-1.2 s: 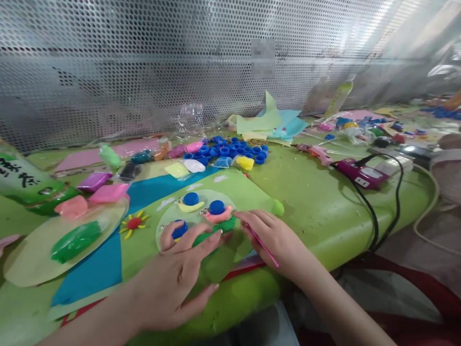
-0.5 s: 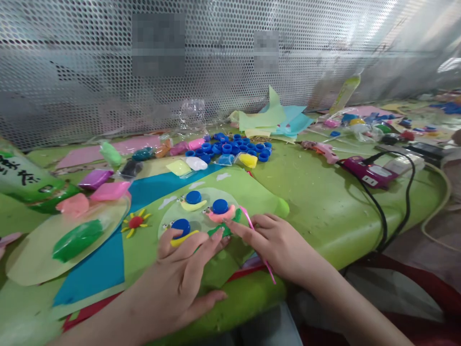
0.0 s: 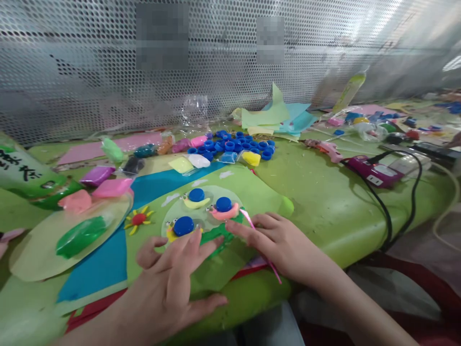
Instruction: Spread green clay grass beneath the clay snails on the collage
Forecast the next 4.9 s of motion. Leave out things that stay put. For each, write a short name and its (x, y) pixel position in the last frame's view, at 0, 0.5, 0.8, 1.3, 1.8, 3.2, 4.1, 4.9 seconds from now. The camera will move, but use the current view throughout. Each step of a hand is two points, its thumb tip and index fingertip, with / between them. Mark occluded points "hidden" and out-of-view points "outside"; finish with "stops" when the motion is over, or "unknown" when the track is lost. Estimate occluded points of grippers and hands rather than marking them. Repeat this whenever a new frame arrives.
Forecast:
pink plastic clay sculpting tool: (262, 247) (256, 255) (262, 256) (266, 257) (267, 256) (300, 274) (273, 254) (272, 250)
left hand: (219, 291)/(211, 240) (222, 294)/(204, 235) (223, 297)/(210, 242) (227, 306)/(216, 242) (228, 320)/(218, 244) (214, 301)/(209, 252) (220, 345)/(209, 263) outside/(213, 267)
right hand: (252, 238)/(229, 219) (249, 260)/(225, 242) (255, 245)/(232, 223) (255, 251)/(234, 226) (258, 248)/(236, 223) (262, 256)/(240, 223) (255, 242)/(233, 224) (253, 240)/(237, 230)

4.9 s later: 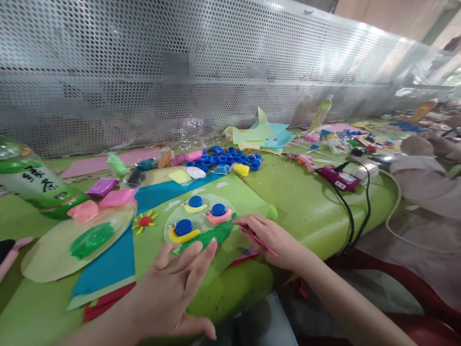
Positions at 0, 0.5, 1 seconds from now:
pink plastic clay sculpting tool: (259, 241) (260, 231) (240, 231)
left hand: (218, 339)/(212, 249) (211, 297)/(193, 233) (210, 276)/(193, 230)
right hand: (244, 234)/(231, 227) (241, 233)/(237, 237) (222, 236)/(220, 238)

